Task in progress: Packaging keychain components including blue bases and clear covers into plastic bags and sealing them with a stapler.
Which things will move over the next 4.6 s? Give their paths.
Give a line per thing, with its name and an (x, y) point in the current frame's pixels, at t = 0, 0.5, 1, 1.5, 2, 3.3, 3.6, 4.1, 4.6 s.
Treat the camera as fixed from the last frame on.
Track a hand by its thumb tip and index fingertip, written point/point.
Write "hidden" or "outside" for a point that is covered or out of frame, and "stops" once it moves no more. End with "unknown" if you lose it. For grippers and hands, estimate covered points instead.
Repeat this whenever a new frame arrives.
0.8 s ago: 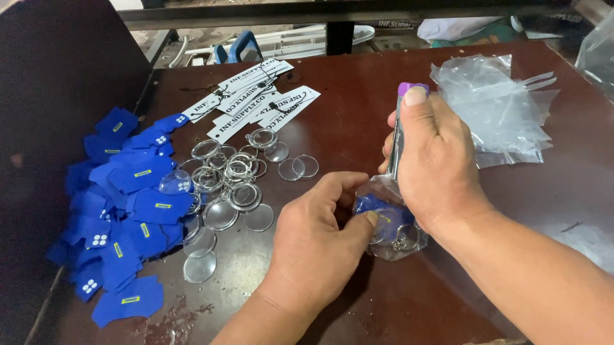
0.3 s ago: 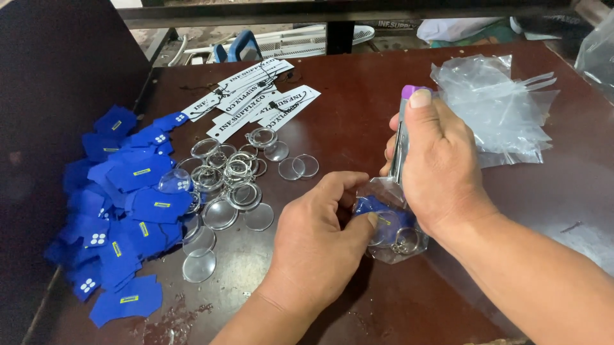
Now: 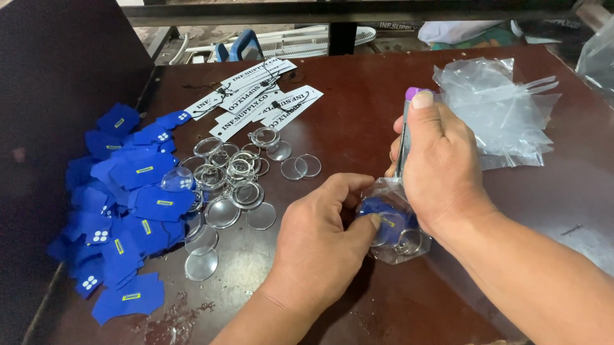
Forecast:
purple and metal stapler: (405, 139) (423, 135) (399, 153) (402, 145) (414, 158) (377, 163) stops
clear plastic bag of keychain parts: (393, 222) (400, 209) (393, 251) (393, 251) (397, 261) (368, 219) (374, 209) (394, 200) (377, 188)
left hand: (370, 222)/(375, 188) (366, 215)/(373, 183) (372, 153)/(358, 132) (372, 137)/(346, 129) (388, 222)/(375, 173) (355, 184)/(340, 146) (350, 188)/(347, 158) (346, 182)/(345, 165) (342, 192)/(342, 181)
right hand: (427, 93)/(398, 131) (452, 83)/(411, 112) (421, 108)/(381, 154) (430, 92)/(371, 133) (418, 101)/(400, 143) (382, 186)/(372, 172) (408, 156)/(378, 150) (409, 157)/(404, 169) (409, 159)/(385, 139)

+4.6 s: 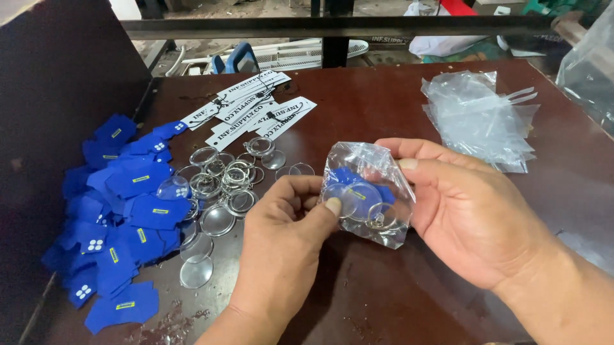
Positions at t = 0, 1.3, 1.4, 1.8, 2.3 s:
clear plastic bag of keychain parts: (367, 196) (352, 230) (352, 229) (363, 219) (360, 218)
left hand: (335, 200)/(335, 189) (330, 194)/(330, 205) (329, 193)/(331, 207) (330, 191)/(332, 210) (318, 188)/(325, 210)
right hand: (398, 168)/(376, 149) (369, 202)/(345, 202) (371, 200)/(348, 199) (382, 190)/(363, 190) (381, 191)/(363, 192)

